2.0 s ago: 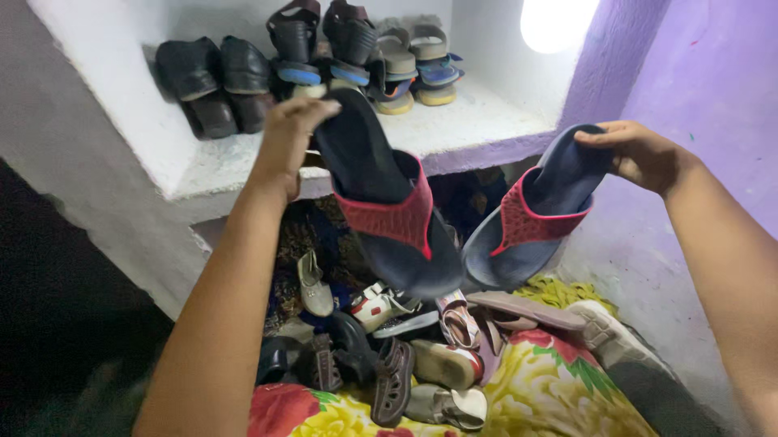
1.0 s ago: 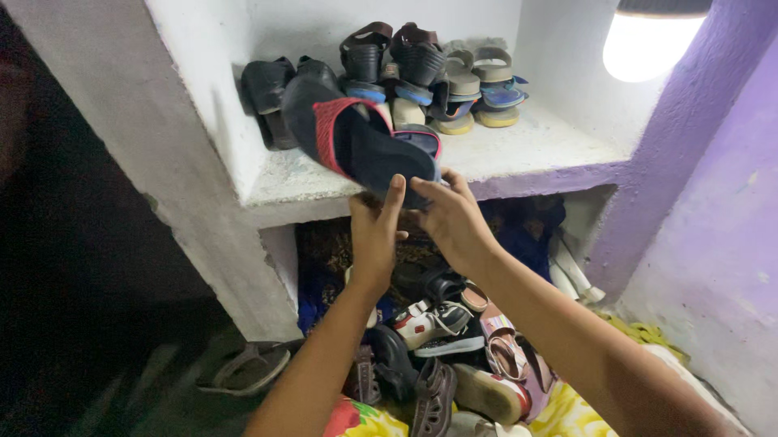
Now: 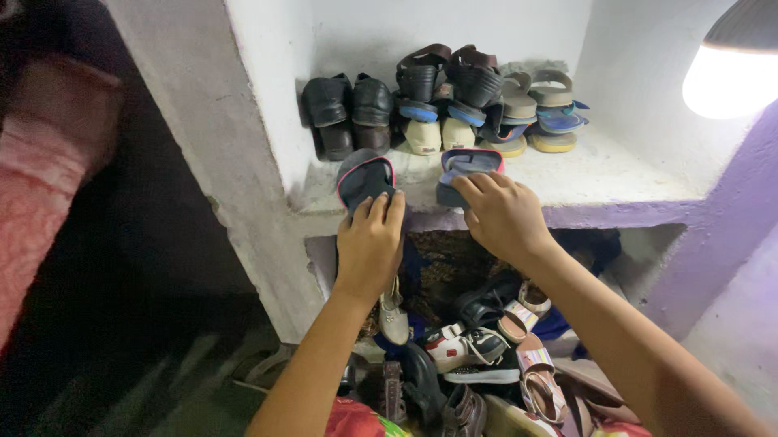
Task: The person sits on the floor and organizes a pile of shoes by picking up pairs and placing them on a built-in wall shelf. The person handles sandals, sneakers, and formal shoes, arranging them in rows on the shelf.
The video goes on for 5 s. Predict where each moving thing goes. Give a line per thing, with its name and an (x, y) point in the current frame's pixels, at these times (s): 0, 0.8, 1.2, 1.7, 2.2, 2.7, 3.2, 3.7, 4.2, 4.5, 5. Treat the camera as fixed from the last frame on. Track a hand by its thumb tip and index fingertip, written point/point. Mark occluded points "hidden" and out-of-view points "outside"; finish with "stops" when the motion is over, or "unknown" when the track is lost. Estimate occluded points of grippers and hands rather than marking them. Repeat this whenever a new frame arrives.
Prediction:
navy flip-flop with red strap: (469, 174) (372, 37) (365, 69) (376, 65) stops
navy flip-flop with red strap: (366, 185) (320, 25) (328, 67) (326, 57) stops
pink flip-flop: (596, 391) (596, 391) (596, 391) (596, 391) (596, 391) (596, 391) (596, 391) (596, 391) (634, 381) (633, 333) (562, 316)
pink flip-flop: (592, 430) (592, 430) (592, 430) (592, 430) (592, 430) (592, 430) (592, 430) (592, 430) (592, 430) (615, 412) (558, 402)
left hand: (393, 229)/(402, 192) (339, 71)/(336, 35) (348, 93)/(341, 62) (363, 116)/(371, 85) (423, 185)/(417, 165) (420, 195)/(423, 182) (417, 202)/(415, 199) (581, 385)/(583, 380) (604, 416)/(582, 411) (617, 391)/(603, 384) (531, 345)/(526, 342)
right hand: (469, 212)/(459, 180) (384, 66)/(383, 31) (377, 89)/(379, 55) (382, 124)/(387, 78) (527, 181)/(531, 164) (551, 198)/(555, 183) (581, 218)/(573, 196) (658, 402)/(648, 365) (666, 414)/(657, 390) (670, 364)/(653, 361) (577, 350)/(567, 348)

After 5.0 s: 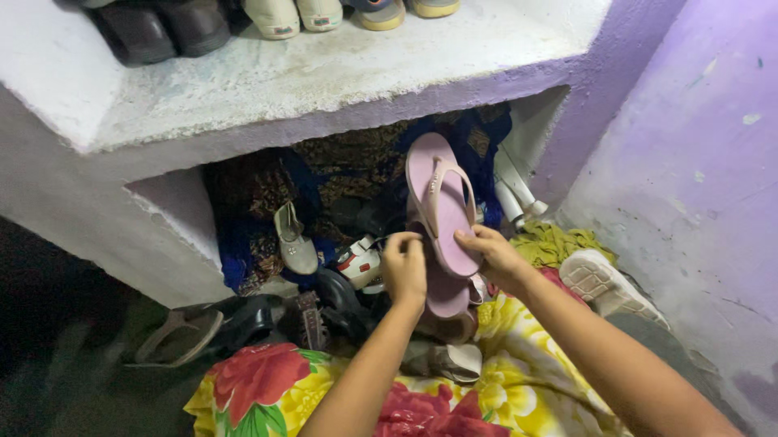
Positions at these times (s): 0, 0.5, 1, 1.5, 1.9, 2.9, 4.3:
pink flip-flop: (442, 204) (362, 212) (345, 239) (252, 103) (267, 74) (337, 30) outside
pink flip-flop: (445, 285) (374, 282) (292, 219) (384, 11) (409, 19) outside outside
left hand: (419, 239)/(416, 237) (383, 251)/(381, 253) (322, 312)/(291, 292) (262, 180)/(251, 186) (329, 119)/(274, 82) (382, 105)/(337, 76) outside
right hand: (459, 233)/(452, 233) (409, 238)/(388, 221) (367, 291)/(347, 252) (394, 112)/(400, 75) (436, 47)/(464, 10) (441, 60)/(465, 25) outside

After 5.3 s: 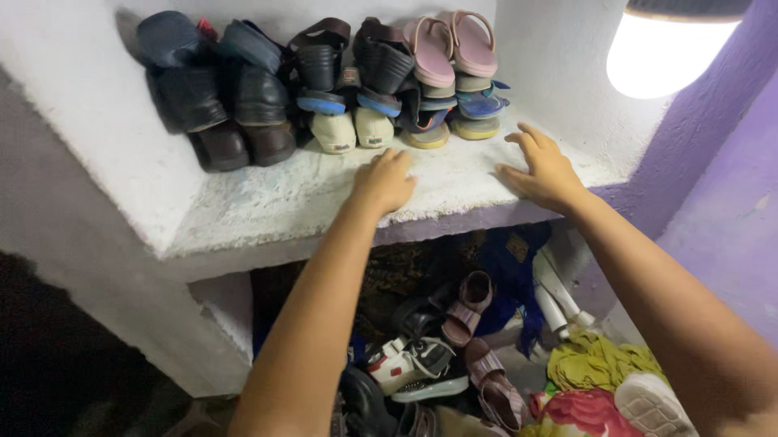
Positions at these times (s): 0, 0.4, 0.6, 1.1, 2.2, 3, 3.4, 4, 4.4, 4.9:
grey-brown flip-flop: hidden hidden hidden hidden outside (522, 343) (411, 354) (351, 365) (297, 386) (333, 369)
grey-brown flip-flop: (199, 423) (199, 423) (199, 423) (199, 423) (199, 423) (199, 423) (199, 423) (199, 423) (199, 423) (167, 420)
left hand: (412, 181)/(402, 161) (374, 216)/(363, 200) (376, 224)/(362, 207) (378, 238)/(361, 213) outside/(631, 396) (560, 394)/(519, 336) (392, 363)/(405, 358) (316, 371)/(323, 387) (216, 412)/outside outside
right hand: (499, 168)/(506, 142) (510, 212)/(531, 182) (509, 225)/(536, 185) (524, 242)/(537, 192) outside (522, 310)/(530, 300) (422, 386)/(433, 382) (357, 394)/(358, 382) (307, 412)/(310, 397) (348, 374)/(342, 366)

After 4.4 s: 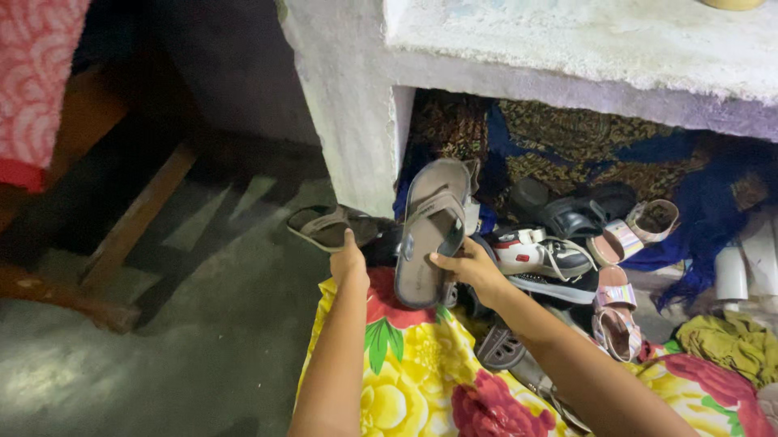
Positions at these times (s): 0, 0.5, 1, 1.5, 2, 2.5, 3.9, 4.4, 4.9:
grey-brown flip-flop: (430, 233) (467, 232) (474, 240) (481, 253) (538, 175) (536, 81) outside outside hidden
grey-brown flip-flop: (332, 227) (321, 215) (341, 226) (501, 191) (603, 103) (658, 94) outside outside hidden
left hand: (347, 230)/(351, 256) (326, 248)/(318, 254) (298, 230)/(297, 247) (464, 154)/(459, 175) (453, 57)/(507, 110) (595, 183)/(541, 131) outside (552, 26)/(545, 1) (540, 49)/(536, 26)
right hand: (434, 257)/(436, 248) (482, 242)/(474, 234) (492, 263)/(489, 244) (542, 263)/(552, 241) (611, 206)/(637, 174) (651, 156)/(662, 115) outside (769, 16)/outside (734, 86)/(730, 60)

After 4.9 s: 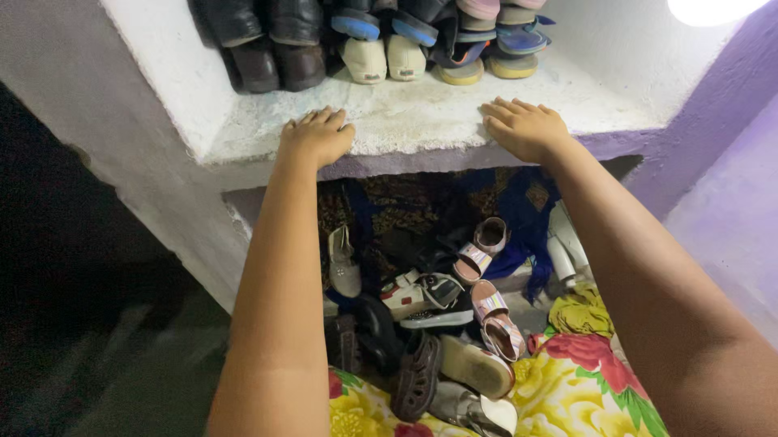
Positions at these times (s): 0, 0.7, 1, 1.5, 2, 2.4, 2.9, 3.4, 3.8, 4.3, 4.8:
white lace-up sneaker: (668, 363) (668, 363) (668, 363) (668, 363) (668, 363) (668, 363) (668, 363) (668, 363) (688, 376) (621, 304) (440, 267)
left hand: (347, 128)/(342, 108) (348, 128)/(342, 108) (342, 125)/(343, 111) (341, 135)/(337, 129) (345, 122)/(333, 135) (360, 132)/(349, 107) (356, 128)/(344, 106) (440, 184)/(443, 164) (583, 348)/(613, 330) (534, 305)/(527, 305) (409, 262)/(430, 266)
right hand: (490, 126)/(484, 106) (494, 123)/(487, 102) (502, 119)/(498, 110) (506, 120)/(500, 114) (507, 124)/(497, 116) (545, 125)/(537, 110) (578, 139)/(552, 116) (647, 260)/(623, 228) (675, 389)/(691, 338) (638, 327)/(628, 279) (465, 258)/(463, 231)

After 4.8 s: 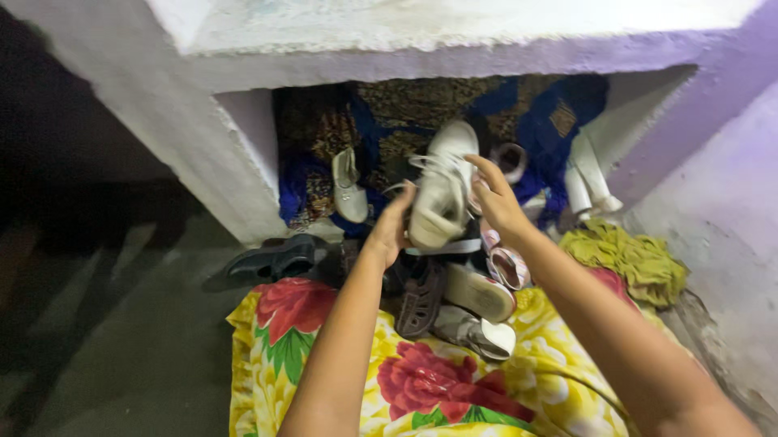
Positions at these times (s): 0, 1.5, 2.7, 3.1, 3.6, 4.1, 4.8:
white lace-up sneaker: (442, 185) (176, 381) (358, 279) (368, 267) (316, 178) (319, 26) outside
white lace-up sneaker: hidden outside (265, 319) (280, 295) (248, 194) (190, 30) outside
left hand: (407, 186)/(429, 194) outside (216, 347)/(230, 301) (257, 297)/(265, 299) (219, 241)/(215, 180) (136, 97)/(170, 38) outside
right hand: (467, 182)/(466, 154) (175, 376)/(186, 329) (358, 290)/(378, 243) (372, 277)/(373, 233) (339, 194)/(343, 151) (372, 48)/(370, 33) outside

